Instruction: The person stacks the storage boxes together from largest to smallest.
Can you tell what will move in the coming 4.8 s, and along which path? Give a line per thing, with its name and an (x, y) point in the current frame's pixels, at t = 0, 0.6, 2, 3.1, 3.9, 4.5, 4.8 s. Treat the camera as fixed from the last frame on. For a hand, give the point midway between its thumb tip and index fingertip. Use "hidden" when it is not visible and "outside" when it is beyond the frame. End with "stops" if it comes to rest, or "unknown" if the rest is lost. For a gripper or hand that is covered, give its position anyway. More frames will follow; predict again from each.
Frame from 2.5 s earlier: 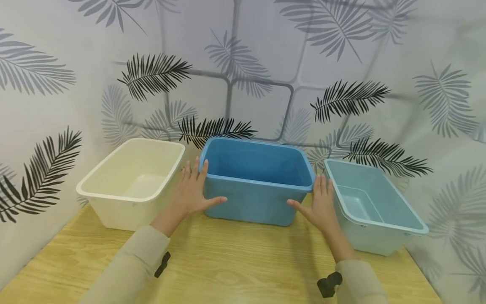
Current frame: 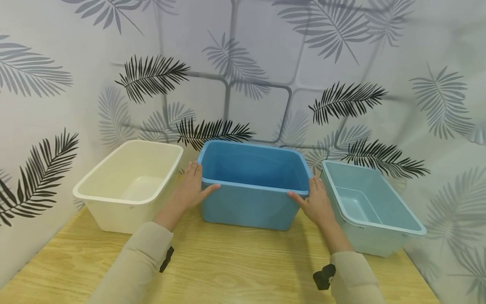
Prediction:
large blue storage box: (254, 184) (254, 187) (253, 192) (251, 195) (250, 197) stops
left hand: (214, 172) (212, 175) (211, 181) (210, 184) (207, 186) (206, 189) (205, 190)

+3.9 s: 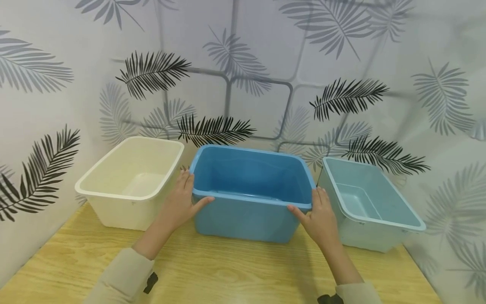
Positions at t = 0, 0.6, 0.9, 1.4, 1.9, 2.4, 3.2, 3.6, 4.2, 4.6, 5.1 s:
large blue storage box: (251, 193) (249, 196) (249, 197) (250, 198) (249, 198) (248, 199) (247, 202) stops
left hand: (208, 183) (207, 185) (206, 186) (206, 188) (204, 189) (203, 191) (201, 194) stops

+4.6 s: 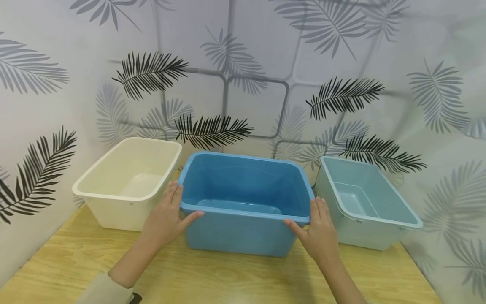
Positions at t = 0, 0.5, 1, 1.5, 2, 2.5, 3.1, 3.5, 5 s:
left hand: (198, 196) (197, 195) (197, 196) (196, 198) (195, 199) (193, 200) (192, 203) stops
right hand: (296, 205) (295, 205) (295, 206) (294, 207) (295, 209) (294, 211) (294, 213) stops

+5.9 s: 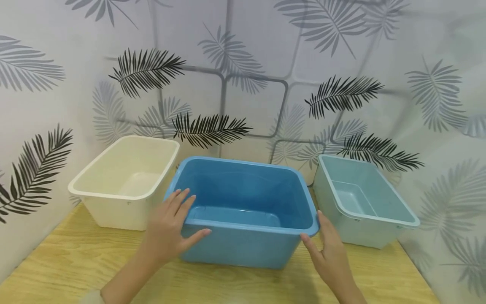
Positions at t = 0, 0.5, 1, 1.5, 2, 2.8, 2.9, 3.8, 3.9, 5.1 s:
left hand: (206, 207) (244, 216) (283, 227) (318, 233) (347, 245) (337, 227) (335, 227) (333, 225) (334, 225) (340, 228)
right hand: (306, 216) (323, 220) (333, 222) (345, 221) (353, 221) (347, 215) (345, 213) (341, 216) (341, 217) (349, 226)

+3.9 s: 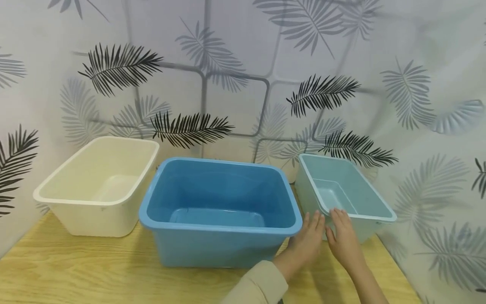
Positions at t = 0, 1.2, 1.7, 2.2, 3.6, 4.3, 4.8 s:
pale teal storage box: (342, 197) (341, 202) (339, 204) (340, 205) (339, 206) (340, 210) (342, 212)
left hand: (315, 222) (321, 225) (322, 226) (322, 223) (324, 221) (317, 217) (326, 222)
right hand: (322, 214) (329, 222) (336, 225) (328, 226) (336, 225) (345, 228) (355, 232)

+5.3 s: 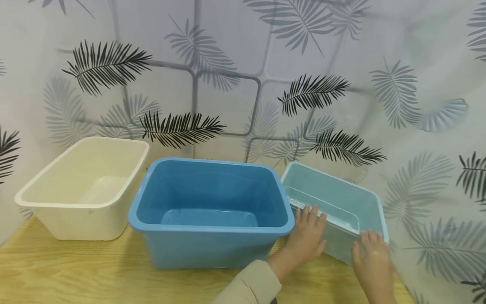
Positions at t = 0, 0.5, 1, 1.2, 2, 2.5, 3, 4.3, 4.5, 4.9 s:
pale teal storage box: (334, 210) (334, 210) (334, 212) (335, 213) (335, 213) (336, 216) (343, 221) (375, 197) (377, 190) (378, 179)
left hand: (319, 221) (312, 220) (315, 226) (317, 228) (304, 224) (304, 223) (308, 228) (325, 197) (327, 189) (325, 176)
right hand: (350, 231) (349, 231) (356, 231) (358, 231) (360, 230) (364, 234) (372, 238) unknown

